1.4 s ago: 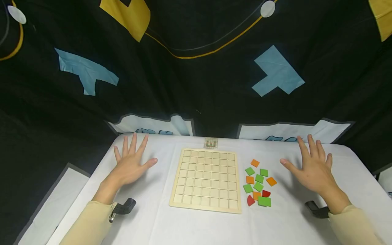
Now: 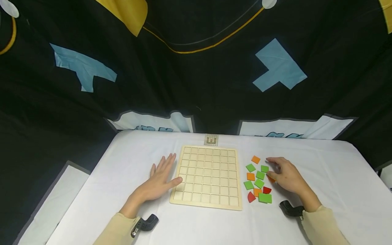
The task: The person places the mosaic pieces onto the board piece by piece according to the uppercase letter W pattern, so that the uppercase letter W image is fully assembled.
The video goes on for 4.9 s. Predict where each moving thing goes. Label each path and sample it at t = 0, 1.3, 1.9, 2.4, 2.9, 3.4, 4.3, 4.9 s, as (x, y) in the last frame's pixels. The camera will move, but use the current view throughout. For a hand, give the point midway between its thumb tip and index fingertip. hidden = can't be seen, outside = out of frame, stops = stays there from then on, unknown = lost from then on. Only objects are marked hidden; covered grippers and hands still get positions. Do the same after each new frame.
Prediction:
green square tile: (265, 169) (265, 165) (259, 159) (248, 158) (234, 158) (226, 160) (225, 165) (224, 165)
right hand: (261, 165) (259, 165) (254, 160) (242, 158) (229, 158) (220, 161) (220, 164) (219, 165)

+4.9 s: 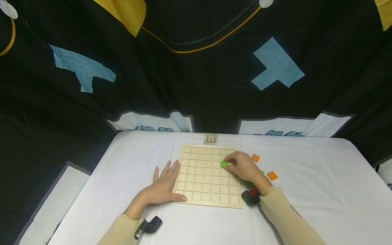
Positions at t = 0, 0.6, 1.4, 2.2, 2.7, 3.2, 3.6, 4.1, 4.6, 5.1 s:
orange square tile: (273, 176) (273, 176) (273, 176) (273, 176) (273, 176) (272, 177) (273, 176) (272, 174) (271, 172) (265, 170)
right hand: (219, 164) (226, 159) (254, 158) (265, 170) (268, 174) (267, 176) (267, 176) (268, 173) (267, 173) (261, 170)

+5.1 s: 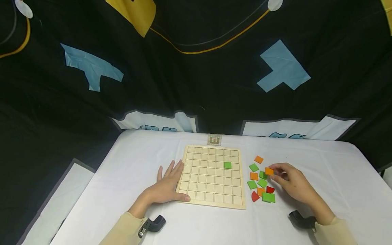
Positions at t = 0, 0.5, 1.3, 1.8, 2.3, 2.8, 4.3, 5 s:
orange square tile: (269, 171) (259, 172) (243, 171) (234, 170) (229, 172) stops
right hand: (264, 172) (254, 172) (239, 171) (230, 171) (225, 171) (223, 172) (224, 172) (241, 164)

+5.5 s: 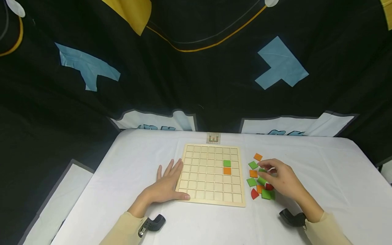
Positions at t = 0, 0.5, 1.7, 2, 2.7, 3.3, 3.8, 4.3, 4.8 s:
green square tile: (266, 194) (266, 194) (266, 194) (266, 193) (266, 194) (267, 191) (262, 187) (253, 184) (244, 181)
right hand: (253, 169) (260, 181) (261, 194) (262, 194) (261, 195) (262, 192) (257, 187) (249, 185) (240, 182)

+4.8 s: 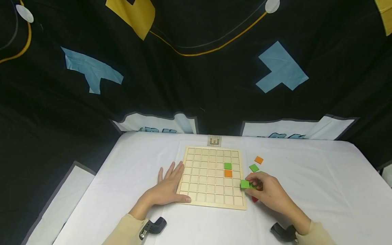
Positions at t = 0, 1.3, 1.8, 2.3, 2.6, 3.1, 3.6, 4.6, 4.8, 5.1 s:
green square tile: (245, 184) (230, 180) stops
right hand: (241, 185) (226, 181) (226, 181) (225, 181) (224, 181) (225, 180) (237, 178) (250, 191) (249, 193) (248, 195)

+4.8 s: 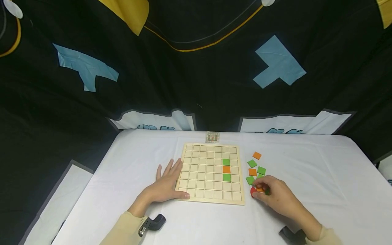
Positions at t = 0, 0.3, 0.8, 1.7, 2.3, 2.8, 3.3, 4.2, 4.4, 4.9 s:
red quarter-circle tile: (253, 192) (254, 191) (251, 192) (251, 194) (250, 194) (249, 194) (249, 193) (246, 188) (243, 187) (233, 186)
right hand: (247, 188) (246, 191) (244, 191) (246, 191) (244, 195) (242, 194) (244, 193) (242, 186) (240, 185) (230, 183)

